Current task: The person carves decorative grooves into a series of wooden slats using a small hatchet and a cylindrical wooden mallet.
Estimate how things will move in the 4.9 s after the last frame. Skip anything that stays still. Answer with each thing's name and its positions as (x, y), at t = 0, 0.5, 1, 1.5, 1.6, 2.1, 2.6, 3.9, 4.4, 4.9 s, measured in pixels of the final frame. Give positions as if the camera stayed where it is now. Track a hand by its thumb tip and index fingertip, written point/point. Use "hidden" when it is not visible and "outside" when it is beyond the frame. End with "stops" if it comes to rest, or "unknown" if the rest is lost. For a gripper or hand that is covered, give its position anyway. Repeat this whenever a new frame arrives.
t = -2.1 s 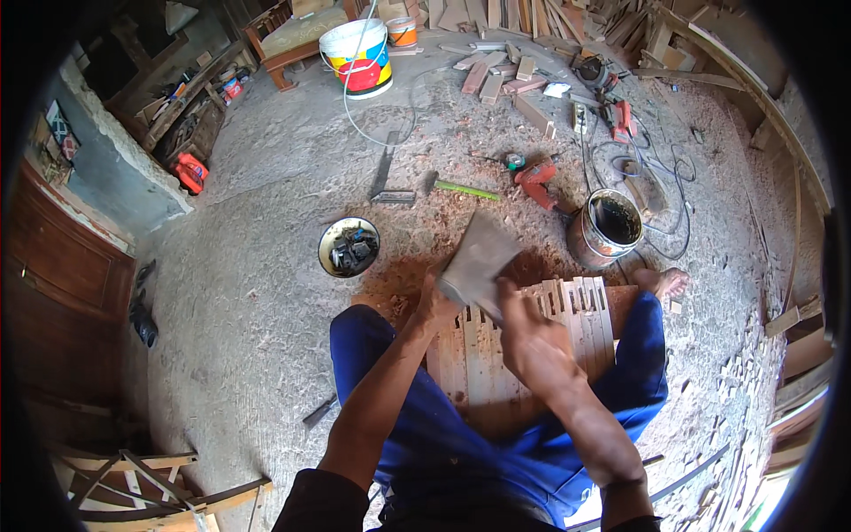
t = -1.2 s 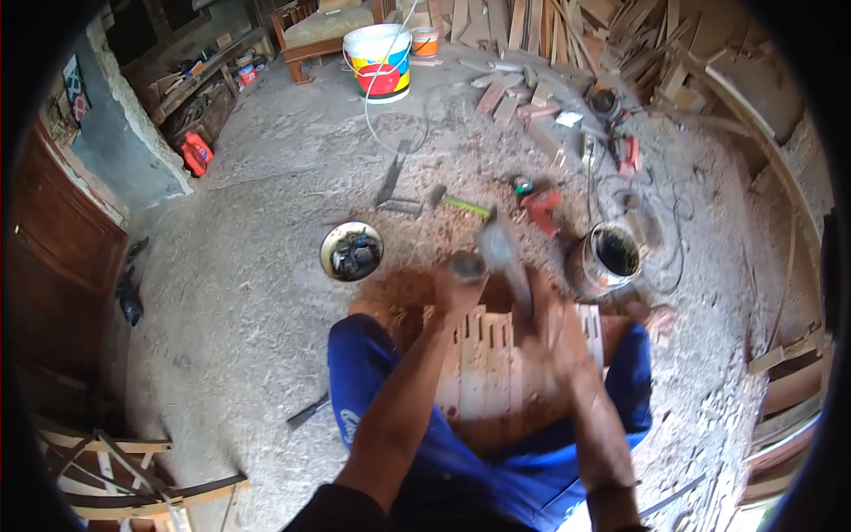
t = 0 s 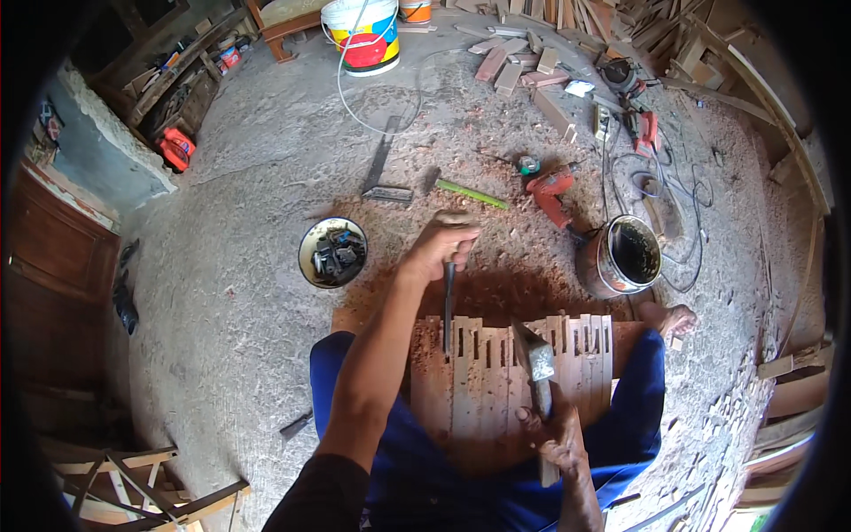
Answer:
small hatchet with wooden handle: (540, 383) (521, 405) (523, 409) (521, 404) (495, 388) (483, 263) (482, 207) (534, 385) (537, 383) (527, 389)
chisel with round wooden handle: (451, 259) (452, 256) (445, 271) (450, 317) (449, 298) (443, 261) (445, 263) (437, 267) (449, 208) (428, 263)
left hand: (479, 230)/(474, 233) (486, 266)/(459, 236) (479, 272)/(470, 273) (476, 314)/(466, 298) (458, 299)/(460, 286) (475, 260)/(473, 262) (469, 247)/(464, 252) (458, 241)/(453, 247) (479, 214)/(469, 214) (460, 267)/(453, 268)
right hand: (516, 413)/(536, 387) (504, 422)/(509, 406) (505, 424)/(510, 409) (496, 428)/(519, 392) (492, 418)/(516, 374) (504, 310)/(517, 271) (503, 233)/(507, 217) (523, 402)/(533, 393) (523, 400)/(533, 387) (512, 409)/(524, 393)

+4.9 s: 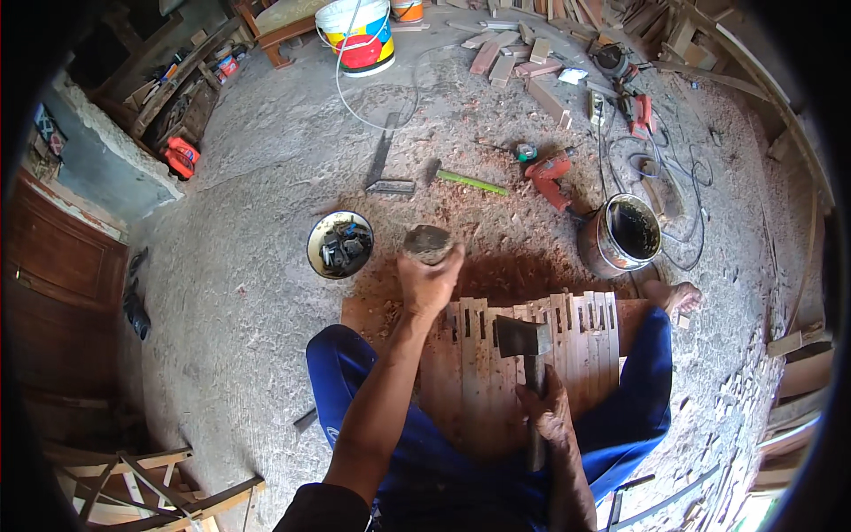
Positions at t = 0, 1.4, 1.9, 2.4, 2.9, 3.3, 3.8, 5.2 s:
small hatchet with wooden handle: (533, 368) (569, 358) (560, 379) (473, 406) (512, 237) (466, 290) (512, 388) (540, 405)
chisel with round wooden handle: (428, 247) (449, 255) (450, 261) (330, 208) (318, 253) (306, 259) (299, 249) (388, 275)
left hand: (459, 250)/(453, 251) (462, 229)/(447, 220) (469, 230)/(462, 235) (368, 204)/(358, 199) (340, 235)/(333, 237) (330, 241)/(323, 244) (321, 230)/(315, 233) (423, 267)/(415, 286)
right hand: (519, 389)/(530, 373) (553, 384)/(571, 357) (544, 394)/(557, 379) (492, 424)/(496, 406) (504, 273)/(502, 263) (480, 313)/(486, 296) (511, 393)/(512, 395) (526, 406)/(534, 396)

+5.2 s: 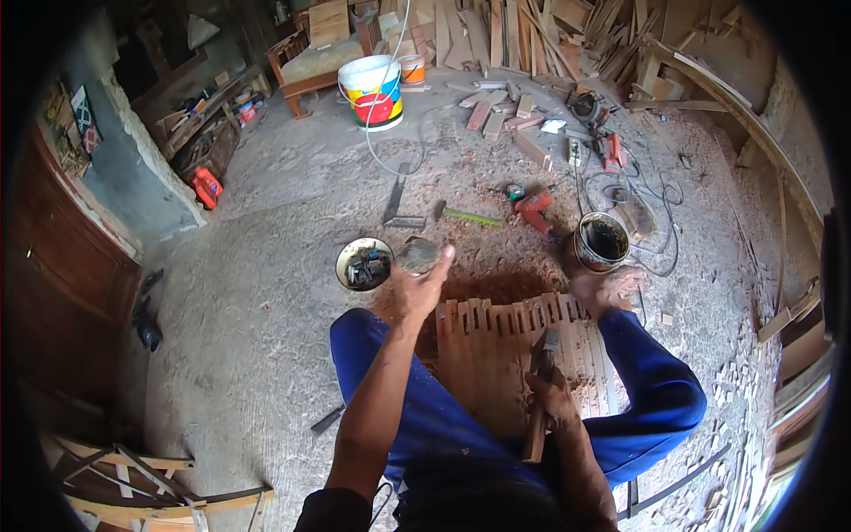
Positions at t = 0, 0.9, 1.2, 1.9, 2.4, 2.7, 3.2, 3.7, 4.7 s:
small hatchet with wooden handle: (543, 375) (552, 379) (553, 379) (541, 342) (515, 324) (499, 288) (471, 270) (478, 286) (531, 364)
chisel with round wooden handle: (419, 257) (438, 282) (438, 280) (453, 278) (467, 279) (445, 280) (442, 286) (446, 298) (442, 266)
left hand: (444, 249)/(438, 265) (467, 277)/(458, 290) (465, 275)/(458, 287) (476, 275)/(468, 280) (483, 280)/(478, 278) (470, 284)/(464, 281) (474, 283)/(469, 275) (476, 294)/(469, 285) (466, 263)/(458, 268)
right hand: (530, 375)/(536, 371) (543, 379)/(544, 377) (544, 380)/(545, 376) (522, 374)/(529, 352) (506, 356)/(515, 313) (522, 336)/(512, 271) (508, 310)/(499, 262) (510, 322)/(500, 275) (526, 365)/(524, 362)

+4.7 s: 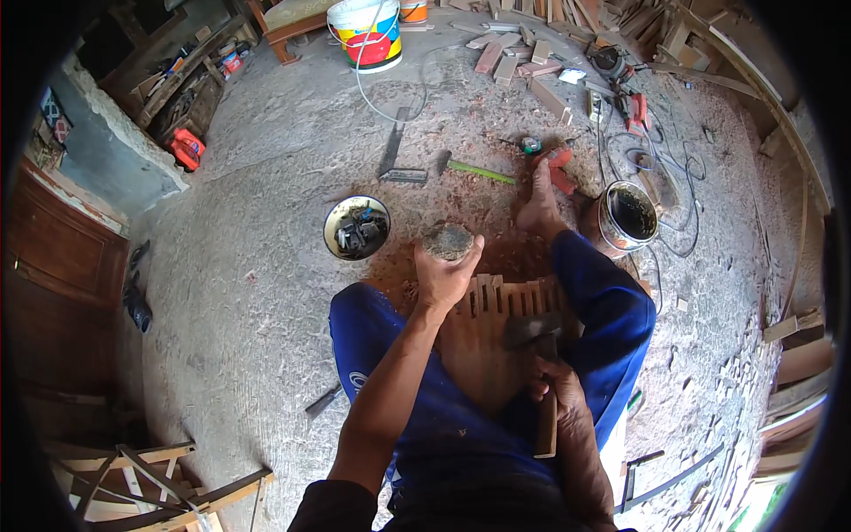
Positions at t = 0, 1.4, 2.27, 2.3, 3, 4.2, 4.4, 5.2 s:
small hatchet with wooden handle: (544, 356) (523, 275) (501, 168) (486, 187) (488, 238) (543, 335) (537, 326) (630, 219)
right hand: (539, 358)/(536, 352) (520, 327)/(527, 265) (534, 251)/(523, 194) (533, 264)/(518, 212) (535, 286)/(513, 232) (528, 342)/(532, 333) (514, 335)/(524, 326) (570, 302)/(613, 226)

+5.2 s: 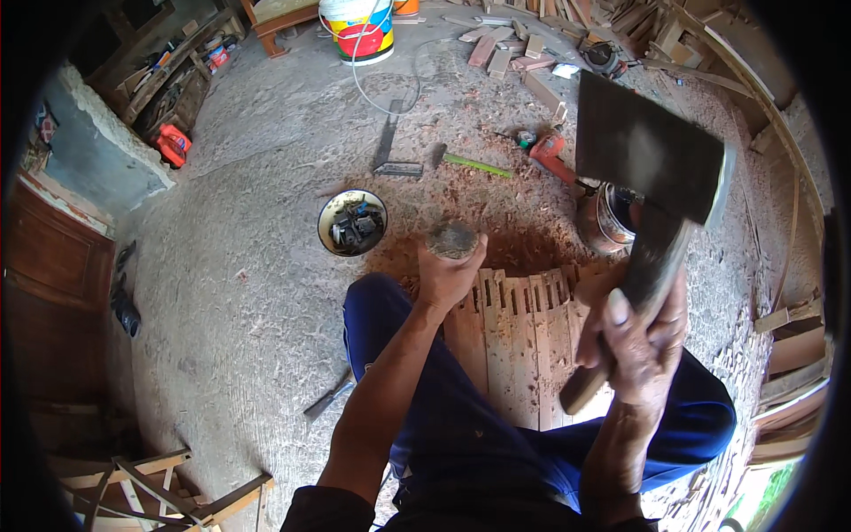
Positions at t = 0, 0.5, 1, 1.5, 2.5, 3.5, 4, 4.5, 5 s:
small hatchet with wooden handle: (658, 219) (646, 198) (585, 224) (485, 238) (513, 107) (520, 285) (496, 299) (546, 281) (552, 274)
chisel with round wooden handle: (452, 242) (426, 240) (452, 236) (454, 230) (458, 219) (483, 371) (411, 237) (446, 255) (457, 252)
left hand: (480, 238)/(470, 240) (461, 232)/(454, 237) (485, 234)/(476, 232) (484, 237)/(477, 221) (476, 217)/(474, 220) (506, 365)/(498, 362) (459, 228)/(441, 232) (481, 251)/(470, 261) (497, 253)/(486, 259)
right hand: (604, 300)/(639, 225) (597, 292)/(629, 204) (556, 288)/(577, 227) (545, 278)/(518, 219) (549, 206)/(529, 149) (539, 321)/(531, 289) (511, 324)/(507, 306) (536, 307)/(541, 291) (544, 320)/(556, 272)

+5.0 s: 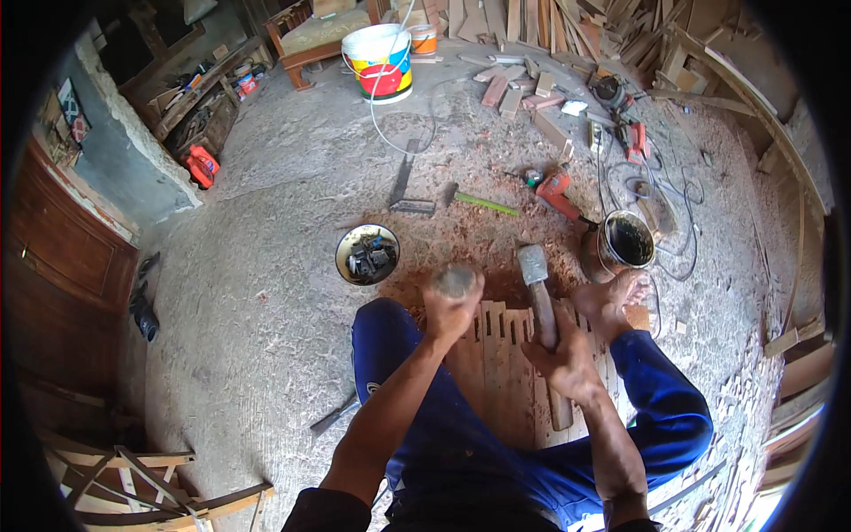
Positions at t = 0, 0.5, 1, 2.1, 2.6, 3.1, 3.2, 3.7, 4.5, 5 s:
small hatchet with wooden handle: (541, 303) (497, 324) (494, 305) (542, 359) (540, 359) (540, 355) (539, 356) (549, 351) stops
chisel with round wooden handle: (455, 283) hidden hidden (454, 278) (453, 280) (441, 278) (431, 278) (434, 293) (395, 264) (390, 292)
green marker pen: hidden hidden hidden hidden hidden (630, 416) (630, 416) (629, 422) (628, 427) (592, 397)
left hand: (491, 285)/(482, 290) (495, 312)/(488, 302) (493, 317)/(484, 301) (488, 278)/(474, 283) (487, 279)/(474, 281) (469, 269)/(460, 274) (461, 267)/(451, 272) (465, 278)/(452, 281) (409, 280)/(411, 269) (410, 301)/(412, 293)
right hand: (533, 345)/(546, 302) (526, 369)/(524, 313) (540, 362)/(538, 322) (541, 370)/(539, 369) (539, 370)/(536, 366) (539, 370)/(537, 367) (538, 370)/(536, 366) (544, 374)/(564, 357) (625, 425)/(625, 427) (711, 373)/(712, 373)

